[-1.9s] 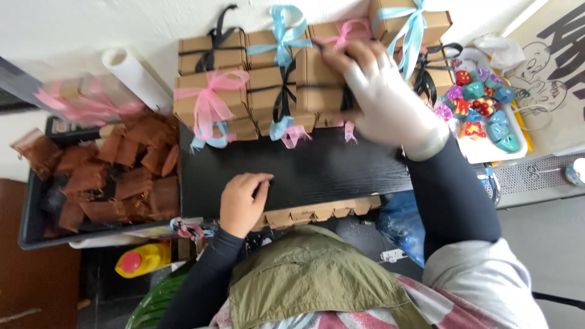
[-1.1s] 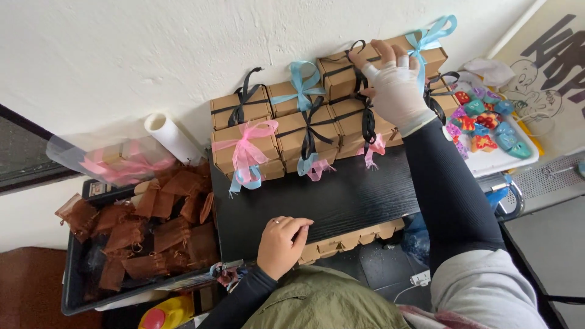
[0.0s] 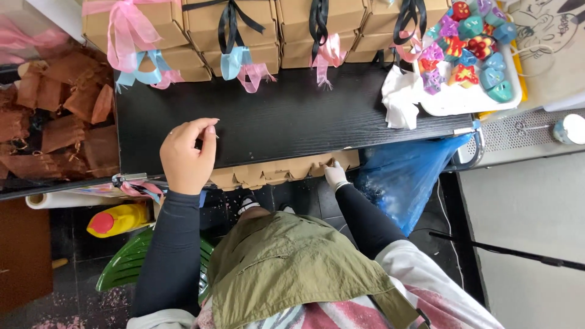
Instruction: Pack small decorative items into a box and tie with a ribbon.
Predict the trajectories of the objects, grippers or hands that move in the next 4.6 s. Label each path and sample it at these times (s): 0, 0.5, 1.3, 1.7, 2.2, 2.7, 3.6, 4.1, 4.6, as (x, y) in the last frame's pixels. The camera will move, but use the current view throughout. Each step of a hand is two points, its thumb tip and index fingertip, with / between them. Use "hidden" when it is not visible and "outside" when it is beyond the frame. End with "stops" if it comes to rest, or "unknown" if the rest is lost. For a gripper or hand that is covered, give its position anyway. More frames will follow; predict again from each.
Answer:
open cardboard box: hidden (349, 167) (348, 172) (351, 168) (375, 192) (303, 155) (283, 112) stops
left hand: (212, 126)/(214, 123) (214, 130)/(217, 126) (218, 131)/(221, 127) (220, 132)/(221, 128) (242, 158)/(244, 160) (280, 197)/(273, 160) (304, 208)/(309, 208) (361, 202)/(359, 185) (353, 195)/(351, 185)
right hand: (321, 163)/(333, 157) (339, 170)/(354, 168) (321, 177)/(349, 166) (345, 175)/(370, 164) (380, 209)/(350, 174) (298, 213)/(293, 167) (384, 183)/(377, 189) (377, 160)/(360, 169) (358, 198)/(366, 175)

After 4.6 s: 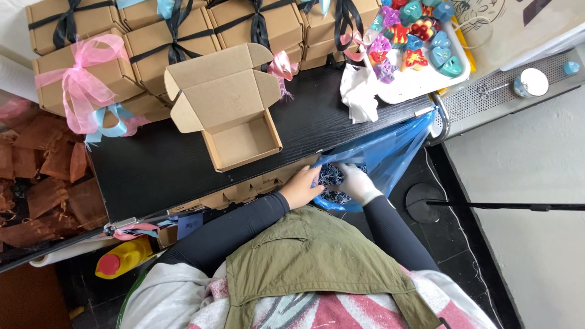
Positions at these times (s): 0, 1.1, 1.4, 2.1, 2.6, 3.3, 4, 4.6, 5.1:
bunch of blue and white shredded paper: (333, 175) (354, 167) (390, 158) (346, 181) (375, 165) (401, 173) (280, 178) (268, 166) (256, 154)
blue plastic bag: (367, 164) (369, 164) (363, 168) (368, 161) (356, 164) (361, 167) (329, 181) stops
left hand: (322, 187)/(319, 177) (326, 185)/(321, 181) (319, 188)/(318, 181) (330, 191)/(328, 181) (325, 189)/(319, 190) (326, 200)/(327, 179) (280, 158)/(304, 156) (233, 154)/(258, 143) (260, 156)/(289, 150)
right hand: (329, 188)/(334, 163) (357, 171)/(350, 164) (399, 153)/(389, 152) (339, 181)/(337, 169) (364, 166)/(362, 166) (440, 148)/(399, 171) (281, 185)/(263, 169) (249, 180)/(226, 164) (231, 192)/(215, 154)

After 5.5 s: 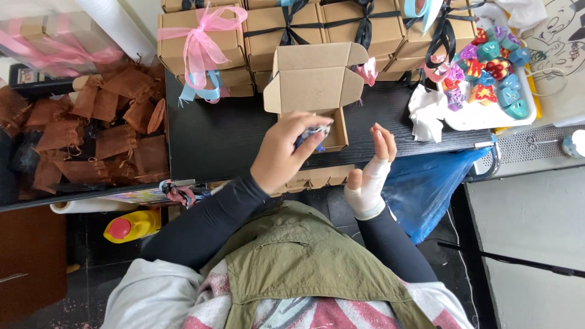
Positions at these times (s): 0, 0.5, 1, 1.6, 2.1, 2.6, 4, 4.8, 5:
bunch of blue and white shredded paper: (313, 135) (298, 132) (293, 126) (298, 131) (303, 131) (300, 135) (284, 134) (285, 132) (289, 134)
left hand: (318, 130)/(322, 119) (289, 149)/(279, 145) (297, 167)/(279, 148) (301, 163)/(292, 140) (297, 160)/(284, 134) (285, 160)/(273, 143) (268, 160)/(263, 154) (267, 161)/(265, 153) (271, 150)/(271, 144)
right hand: (355, 169)/(379, 130) (326, 167)/(332, 155) (299, 180)/(300, 140) (306, 178)/(309, 145) (313, 168)/(322, 134) (311, 168)/(322, 142) (267, 175)/(277, 140) (281, 168)/(289, 140) (298, 171)/(301, 142)

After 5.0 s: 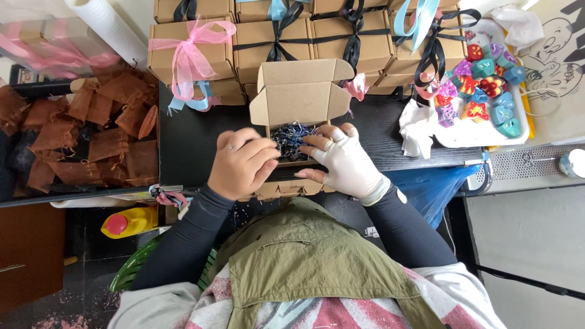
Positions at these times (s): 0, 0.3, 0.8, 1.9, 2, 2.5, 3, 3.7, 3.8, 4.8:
bunch of blue and white shredded paper: (292, 142) (294, 138) (295, 142) (310, 145) stops
white wiping tissue: (417, 128) (417, 128) (417, 128) (415, 131) (414, 130) (415, 141) (472, 123) (430, 154) (408, 168) (352, 194)
purple star ornament: (446, 115) (446, 115) (446, 115) (446, 115) (446, 115) (446, 115) (446, 115) (390, 153) (365, 172) (320, 197)
left hand: (274, 157)/(275, 150) (290, 160)/(272, 151) (290, 171)/(278, 160) (277, 158)/(267, 144) (277, 161)/(274, 146) (288, 166)/(282, 143) (271, 174)/(262, 138) (321, 179)/(320, 152) (345, 201)/(345, 150) (307, 197)/(328, 169)
right hand: (300, 178)/(304, 149) (288, 180)/(297, 156) (306, 177)/(313, 147) (400, 151)/(411, 144) (399, 151)/(409, 146) (404, 154)/(414, 149) (467, 117)/(473, 115) (388, 171)/(409, 144) (369, 185)/(381, 161) (332, 207)/(336, 190)

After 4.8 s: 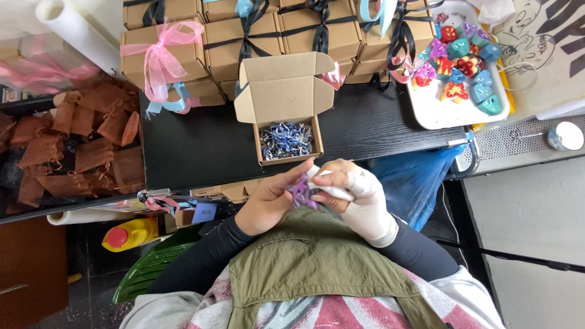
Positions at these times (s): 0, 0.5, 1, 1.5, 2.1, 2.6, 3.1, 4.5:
white wiping tissue: (331, 186) (347, 165) (339, 174) (328, 178) (335, 165) hidden hidden (341, 155)
purple star ornament: (303, 192) (308, 181) (311, 184) (307, 178) (305, 172) (246, 158) (231, 154) (231, 155)
blue heart ornament: (481, 92) (481, 92) (481, 92) (481, 92) (481, 92) (481, 92) hidden (309, 208)
red and yellow star ornament: (455, 91) (455, 91) (455, 91) (455, 91) (455, 91) (455, 91) (463, 100) (462, 110)
left hand: (289, 193)/(310, 163) (305, 197)/(304, 172) (316, 202)/(309, 181) (317, 195)/(301, 185) (313, 193)/(297, 187) (257, 169)/(241, 162) (240, 164)/(219, 153) (298, 203)/(320, 184)
right hand: (314, 201)/(316, 183) (334, 173)/(347, 153) (317, 187)/(328, 179) (312, 199)/(318, 190) (305, 199)/(299, 189) (430, 108)/(428, 113) (454, 105)/(485, 99) (320, 222)/(311, 189)

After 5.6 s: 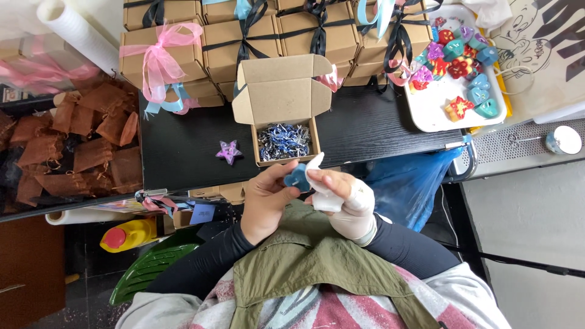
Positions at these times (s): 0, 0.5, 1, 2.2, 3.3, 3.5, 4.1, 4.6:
white wiping tissue: (323, 187) (322, 183) (329, 207) hidden (330, 168) (318, 181) (310, 185) (312, 166)
blue heart ornament: (298, 178) (315, 200) (320, 195) (214, 161) (209, 157) stops
teal heart ornament: (487, 108) (487, 108) (487, 108) (492, 107) (313, 194) (301, 186) (291, 174) (298, 194)
left hand: (298, 193)/(296, 165) (313, 215)/(315, 188) (315, 221)/(324, 187) (224, 171)/(209, 158) (307, 206)/(313, 168) (299, 199)/(289, 156) (300, 191)/(290, 155) (307, 211)/(306, 175)
right hand: (311, 200)/(325, 183) (345, 185)/(322, 148) (334, 206)/(304, 170) (477, 112)/(502, 104) (329, 209)/(321, 138) (315, 206)/(303, 158) (317, 159)/(297, 145) (331, 168)/(305, 157)

